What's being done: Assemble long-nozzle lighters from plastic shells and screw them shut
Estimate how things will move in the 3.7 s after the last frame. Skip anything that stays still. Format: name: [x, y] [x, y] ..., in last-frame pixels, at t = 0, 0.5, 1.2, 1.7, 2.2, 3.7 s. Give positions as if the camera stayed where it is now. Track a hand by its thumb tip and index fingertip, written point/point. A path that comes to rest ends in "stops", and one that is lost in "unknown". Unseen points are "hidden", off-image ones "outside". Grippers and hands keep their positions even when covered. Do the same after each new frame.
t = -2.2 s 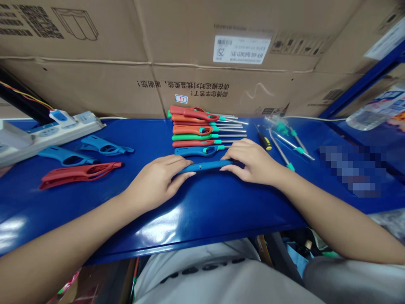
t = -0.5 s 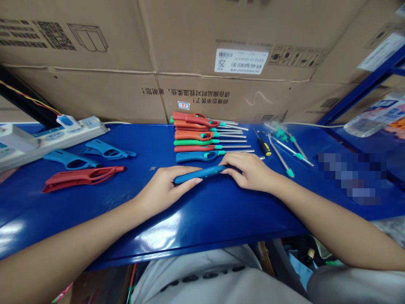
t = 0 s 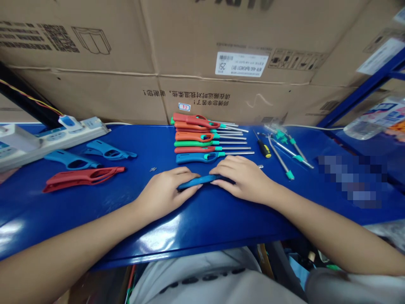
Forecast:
blue long-nozzle lighter: [202, 180] [198, 170] [199, 171] [201, 173] [201, 179] [210, 184]
left hand: [198, 186]/[203, 181] [192, 177]/[194, 174] [192, 178]/[196, 171] [193, 179]/[197, 174] [196, 185]/[200, 180] [199, 190]/[202, 177]
right hand: [214, 182]/[212, 175] [236, 162]/[236, 158] [233, 166]/[236, 163] [225, 170]/[226, 168] [217, 178]/[218, 175] [238, 173]/[247, 169]

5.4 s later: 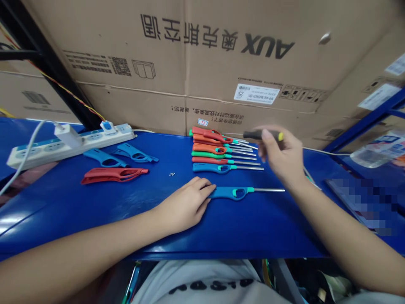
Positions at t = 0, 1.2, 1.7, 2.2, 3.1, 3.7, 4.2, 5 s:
black and yellow screwdriver: [254, 135] [207, 162] [247, 157] [249, 162] [248, 163] [249, 167] [242, 168] [239, 167]
left hand: [209, 199]/[218, 188] [213, 201]/[220, 192] [221, 204]/[226, 191] [219, 191]/[220, 186] [217, 191]/[218, 193] [220, 203]/[222, 203] [221, 203]/[223, 197] [217, 203]/[223, 190]
right hand: [261, 133]/[255, 132] [213, 155]/[208, 160] [257, 139]/[250, 151] [255, 144]/[249, 157] [252, 143]/[248, 158] [234, 179]/[252, 149] [229, 181]/[239, 148] [228, 179]/[238, 149]

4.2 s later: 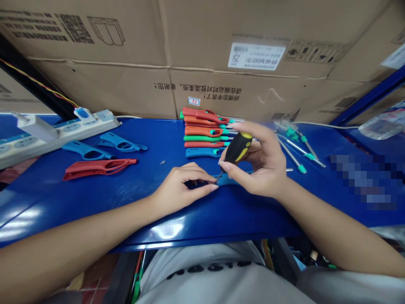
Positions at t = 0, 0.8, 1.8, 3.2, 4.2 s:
black and yellow screwdriver: [235, 151] [233, 150] [233, 157] [223, 149] [222, 153]
right hand: [222, 166]/[231, 126] [222, 165]/[231, 127] [222, 171]/[233, 138] [226, 148]/[209, 128] [226, 150]/[213, 131]

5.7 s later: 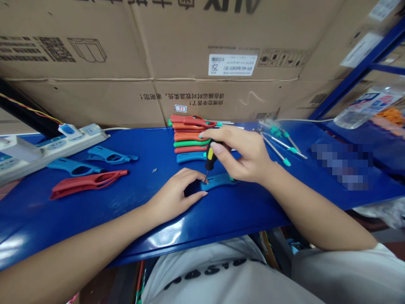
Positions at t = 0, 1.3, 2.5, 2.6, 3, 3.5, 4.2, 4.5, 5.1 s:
right hand: [212, 149]/[198, 138] [216, 151]/[195, 139] [213, 156]/[191, 143] [210, 157]/[190, 141] [217, 146]/[197, 142] [209, 154]/[194, 143] [213, 150]/[195, 137] [210, 164]/[194, 150] [210, 149]/[195, 140]

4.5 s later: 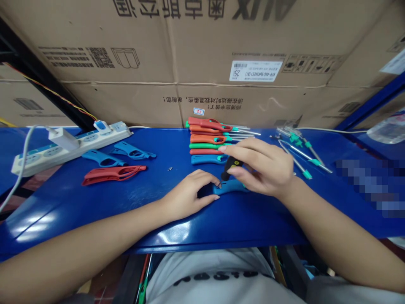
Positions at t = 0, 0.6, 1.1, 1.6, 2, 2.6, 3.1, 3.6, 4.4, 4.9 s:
black and yellow screwdriver: [230, 166] [226, 161] [226, 163] [226, 163] [225, 163] [226, 163] [228, 163] [228, 165] [229, 164] [215, 175]
right hand: [229, 168]/[215, 153] [229, 154]/[216, 143] [227, 161]/[215, 149] [220, 169]/[214, 154] [231, 156]/[214, 149] [224, 165]/[215, 150] [222, 169]/[214, 154] [223, 163]/[218, 158] [233, 157]/[213, 152] [214, 181]/[200, 171]

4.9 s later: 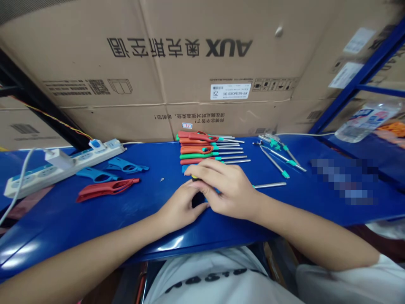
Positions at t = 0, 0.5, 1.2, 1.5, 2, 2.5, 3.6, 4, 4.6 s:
blue long-nozzle lighter: [218, 193] [211, 190] [202, 132] [200, 128] [200, 132] [200, 131] stops
black and yellow screwdriver: [196, 179] [257, 132] [272, 135] [271, 136] [265, 141] [253, 150] [251, 150] [253, 150] [254, 147]
left hand: [209, 201]/[211, 191] [198, 206]/[201, 186] [186, 135]/[193, 132] [188, 130]/[194, 127] [189, 131]/[195, 129] [187, 134]/[194, 128] [192, 139]/[190, 132] [191, 138]/[189, 131] [191, 138]/[191, 135]
right hand: [195, 184]/[184, 177] [258, 126]/[252, 120] [264, 132]/[262, 131] [263, 134]/[261, 133] [263, 140]/[258, 138] [251, 156]/[248, 148] [254, 155]/[254, 157] [253, 153]/[251, 155] [257, 152]/[256, 153]

